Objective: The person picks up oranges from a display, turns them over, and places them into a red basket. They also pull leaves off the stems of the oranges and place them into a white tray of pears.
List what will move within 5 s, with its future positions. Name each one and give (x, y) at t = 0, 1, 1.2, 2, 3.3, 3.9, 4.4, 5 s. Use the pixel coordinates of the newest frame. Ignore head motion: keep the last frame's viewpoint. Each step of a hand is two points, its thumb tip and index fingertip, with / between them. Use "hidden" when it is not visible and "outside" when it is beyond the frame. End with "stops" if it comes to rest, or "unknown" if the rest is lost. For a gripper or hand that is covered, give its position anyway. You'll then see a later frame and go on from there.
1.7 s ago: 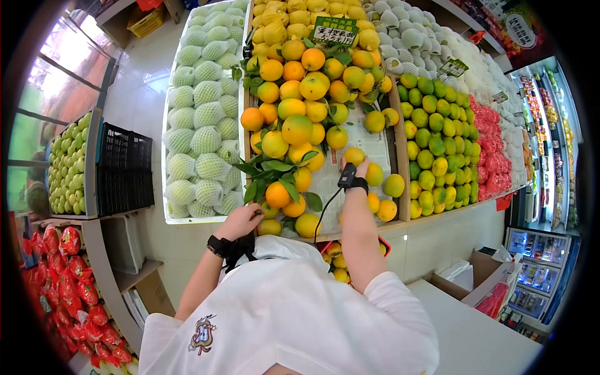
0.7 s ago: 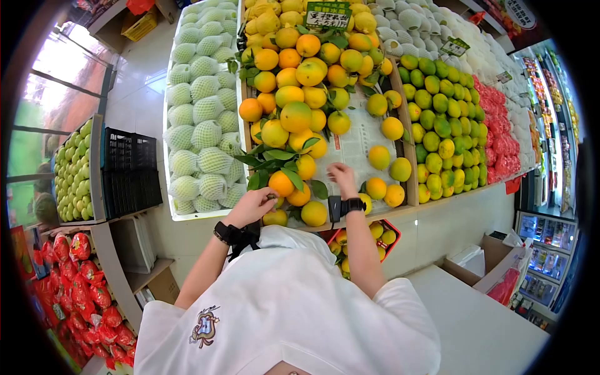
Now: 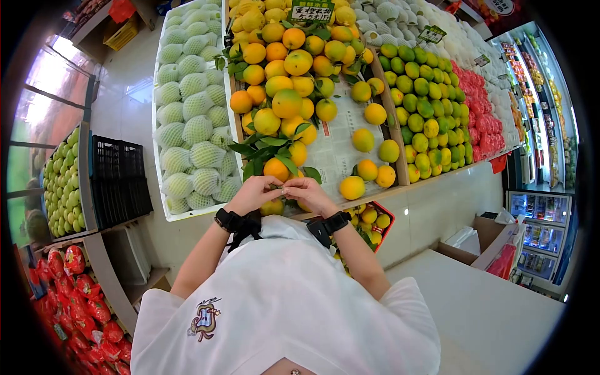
deep-coloured orange: (276, 170) (276, 170) (276, 170) (276, 170) (277, 171) (326, 172) (343, 138) (343, 138)
bunch of green leaves: (312, 174) (314, 178) (285, 195) (243, 208) (249, 197) (254, 193) (255, 191) (248, 190)
left hand: (282, 192)/(280, 188) (271, 198)/(272, 190) (278, 206)/(280, 194) (242, 215)/(238, 213) (251, 204)/(246, 203) (257, 199)/(253, 197) (257, 195)/(251, 195) (251, 198)/(245, 198)
right hand: (288, 189)/(282, 187) (321, 184)/(316, 178) (294, 204)/(296, 202) (301, 211)/(306, 190) (267, 179)/(287, 158) (332, 163)/(328, 166) (317, 152)/(332, 144) (286, 111)/(305, 91)

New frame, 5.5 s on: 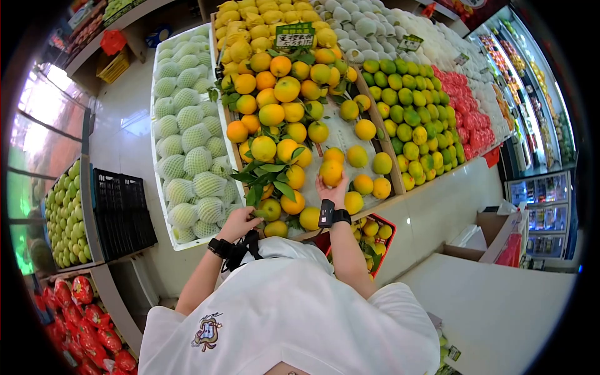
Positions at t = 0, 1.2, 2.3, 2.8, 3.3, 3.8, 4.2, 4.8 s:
large green-tinged orange: (331, 172) (355, 174) stops
yellow-green orange: (318, 132) (318, 132) (318, 132) (318, 132) (316, 129) (318, 130) (350, 134) (376, 170)
right hand: (344, 170)/(329, 173) (370, 211)/(369, 209) (337, 166)/(343, 153) (338, 160)/(335, 155) (316, 134)/(323, 120) (312, 134)/(321, 121) (345, 132)/(360, 126) (369, 166)/(387, 167)

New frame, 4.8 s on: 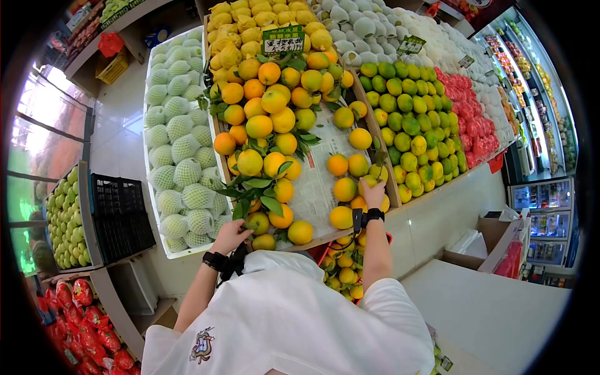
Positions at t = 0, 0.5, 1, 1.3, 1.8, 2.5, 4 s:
yellow orange with green patch: (275, 99) (275, 99) (274, 97) (319, 126) (337, 140) stops
left hand: (251, 232)/(247, 229) (253, 231)/(246, 231) (244, 229)/(240, 228) (249, 230)/(244, 228) (248, 231)/(243, 230) (250, 226)/(245, 221) (241, 223)/(243, 230)
right hand: (361, 180)/(382, 180) (311, 148)/(325, 131) (264, 103)/(279, 87) (331, 116)/(324, 117) (343, 146)/(330, 140) (318, 129)/(324, 124) (245, 233)/(250, 240)

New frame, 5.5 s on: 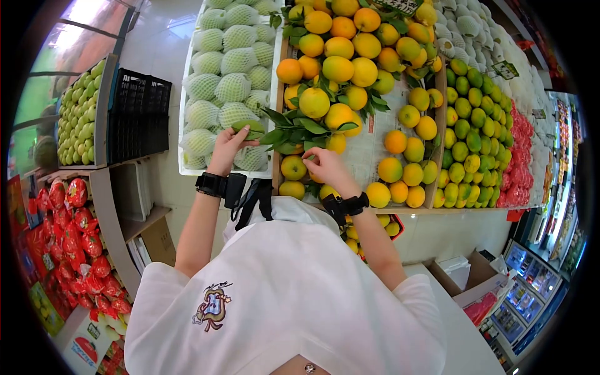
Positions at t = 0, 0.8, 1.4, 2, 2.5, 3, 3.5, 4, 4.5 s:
greenish orange: (293, 168) (286, 170) (342, 173) (362, 169) stops
bright orange: (322, 170) (322, 170) (322, 170) (322, 170) (326, 170) (378, 184) (414, 177) (409, 169) (408, 167)
bunch of green leaves: (247, 128) (246, 158) (250, 160) (262, 163) (262, 166) (266, 165) (268, 166) stops
left hand: (247, 128)/(253, 131) (242, 159)/(251, 159) (247, 161)/(256, 160) (259, 164)/(267, 165) (258, 167)/(265, 167) (264, 166)/(271, 165) (266, 167)/(273, 166) stops
right hand: (306, 162)/(307, 160) (284, 180)/(295, 156) (360, 166)/(346, 165) (351, 158)/(348, 156) (322, 167)/(336, 159) (387, 187)/(385, 175) (429, 177)/(417, 170) (415, 173)/(405, 171) (322, 198)/(337, 177)

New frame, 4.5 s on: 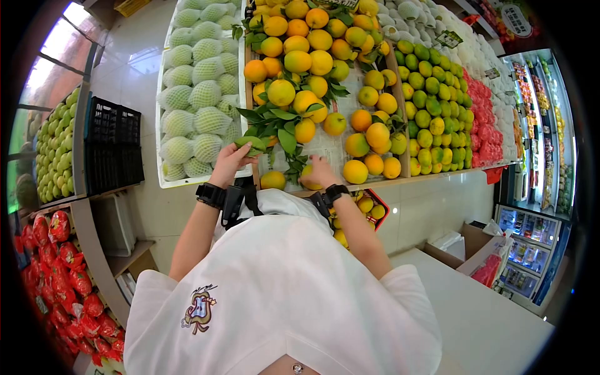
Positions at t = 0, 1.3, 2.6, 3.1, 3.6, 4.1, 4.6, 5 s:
yellow orange with leafy stem: (310, 176) (338, 163) (392, 157) stops
bunch of green leaves: (250, 144) (252, 155) (255, 153) (259, 158) (238, 150) (191, 167) (185, 160) (182, 154)
left hand: (248, 143)/(254, 146) (251, 155)/(257, 156) (253, 151)/(258, 153) (260, 162)/(265, 161) (239, 152)/(242, 150) (191, 168)/(196, 169) (186, 160)/(189, 162) (184, 154)/(187, 157)
right hand: (303, 180)/(313, 159) (351, 156)/(339, 152) (325, 169)/(328, 177) (272, 164)/(274, 164) (269, 159)/(269, 160) (239, 176)/(240, 174) (238, 178)/(243, 159) (234, 177)/(244, 160)

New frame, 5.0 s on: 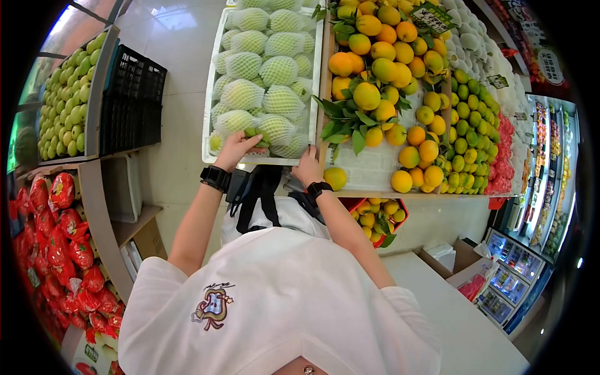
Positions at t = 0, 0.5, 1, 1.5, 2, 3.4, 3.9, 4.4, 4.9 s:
bunch of green leaves: (255, 135) (274, 135) (317, 136) (337, 141) (330, 131) (311, 131) (325, 137) (338, 148) (339, 148)
left hand: (259, 136)/(260, 139) (276, 135)/(278, 135) (319, 138)/(319, 139) (339, 146)/(340, 144) (332, 134)/(335, 135) (314, 132)/(312, 133) (328, 140)/(328, 140) (339, 151)/(341, 152) (341, 153)/(343, 153)
right hand: (298, 167)/(309, 150) (301, 166)/(309, 149) (319, 171)/(327, 141) (337, 180)/(344, 154) (347, 173)/(354, 156) (332, 140)/(340, 144) (345, 157)/(342, 158) stops

